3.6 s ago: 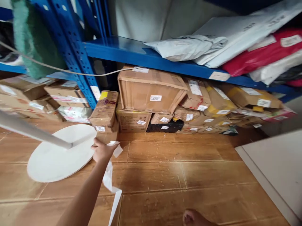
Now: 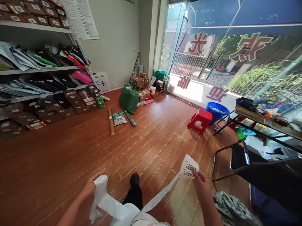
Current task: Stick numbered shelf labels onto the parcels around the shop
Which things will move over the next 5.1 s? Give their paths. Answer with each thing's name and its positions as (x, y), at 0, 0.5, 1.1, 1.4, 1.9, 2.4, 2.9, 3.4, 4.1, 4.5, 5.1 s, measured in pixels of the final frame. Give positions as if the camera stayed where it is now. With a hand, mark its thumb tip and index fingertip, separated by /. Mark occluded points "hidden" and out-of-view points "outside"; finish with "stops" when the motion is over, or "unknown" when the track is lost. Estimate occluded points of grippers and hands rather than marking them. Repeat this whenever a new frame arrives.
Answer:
white label backing strip: (124, 210) (129, 113) (124, 93) (119, 93) (115, 107) (119, 116) stops
long green wrapped parcel: (130, 118) (130, 118) (130, 118) (130, 118) (127, 114) (132, 121) (135, 121) (133, 119) stops
white number label 2001: (191, 167) (135, 118) (124, 98) (121, 98) (119, 109) (122, 117) (125, 118) (125, 118) (127, 114) stops
white number label 2002: (189, 174) (145, 117) (125, 93) (120, 93) (118, 106) (122, 115) (123, 116) (123, 116) (124, 117) (120, 117) (121, 117)
white number label 2003: hidden hidden hidden hidden (117, 107) (122, 116) (122, 117) (123, 117) (124, 117) (121, 117) (121, 118)
left hand: (101, 181)/(106, 175) (132, 110)/(133, 111) (124, 92)/(124, 95) (118, 91)/(119, 93) (117, 105)/(117, 107) (122, 114)/(122, 115) (123, 115)/(124, 116) (123, 114)/(124, 116) (123, 117)/(123, 117) (120, 117)/(121, 117) (120, 118)/(120, 119)
right hand: (193, 172)/(191, 169) (133, 112)/(133, 113) (124, 90)/(124, 92) (120, 91)/(121, 93) (124, 109)/(125, 109) (130, 120)/(132, 118) (133, 119)/(135, 117) (124, 114)/(124, 115) (126, 112)/(126, 112) (125, 112)/(125, 112) (120, 116)/(121, 117)

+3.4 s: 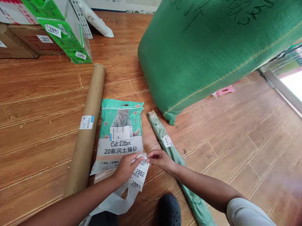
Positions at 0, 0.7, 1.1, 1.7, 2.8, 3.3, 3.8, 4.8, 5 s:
white label backing strip: (128, 195) (125, 197) (114, 196) (114, 201) outside (107, 224) (107, 225) (105, 210) (101, 205)
white number label 2001: (144, 161) (152, 119) (151, 117) (155, 119) stops
white number label 2002: (140, 173) (141, 180) (117, 176) (122, 173) (119, 213) (120, 175) (124, 167) hidden hidden
white number label 2003: (135, 185) (140, 193) (120, 188) (123, 186) outside (116, 219) (114, 210) (109, 186) (108, 180)
left hand: (143, 158)/(143, 163) (136, 191)/(136, 190) (114, 188)/(121, 183) (120, 175)/(116, 181) outside (108, 213)/(106, 214) (109, 213)/(107, 215) (106, 186)/(113, 184) (104, 178)/(105, 178)
right hand: (147, 161)/(147, 159) (156, 117)/(154, 117) (148, 118)/(149, 115) (120, 172)/(122, 168) (117, 176)/(119, 175) (122, 173)/(121, 174) (120, 168)/(124, 166) (105, 184)/(108, 179) (105, 176)/(111, 175)

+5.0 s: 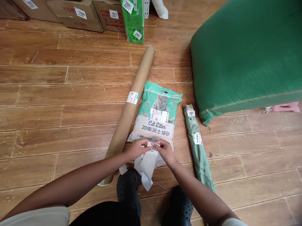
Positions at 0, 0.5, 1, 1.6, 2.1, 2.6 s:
white label backing strip: (147, 164) (147, 161) (145, 160) (141, 154) (124, 148) (126, 171)
brown cardboard tube: (129, 112) (129, 112) (129, 112) (129, 112) (126, 113) (122, 140)
white number label 2003: (153, 149) (150, 139) (147, 134) (148, 131) (168, 103) (141, 93)
left hand: (151, 146)/(149, 147) (148, 136)/(145, 142) (143, 132)/(142, 137) (149, 130)/(144, 132) (133, 116)/(122, 118) (119, 162)/(113, 153)
right hand: (152, 145)/(154, 146) (153, 137)/(153, 136) (150, 134)/(150, 130) (151, 128)/(151, 129) (173, 103)/(174, 105) (143, 90)/(146, 92)

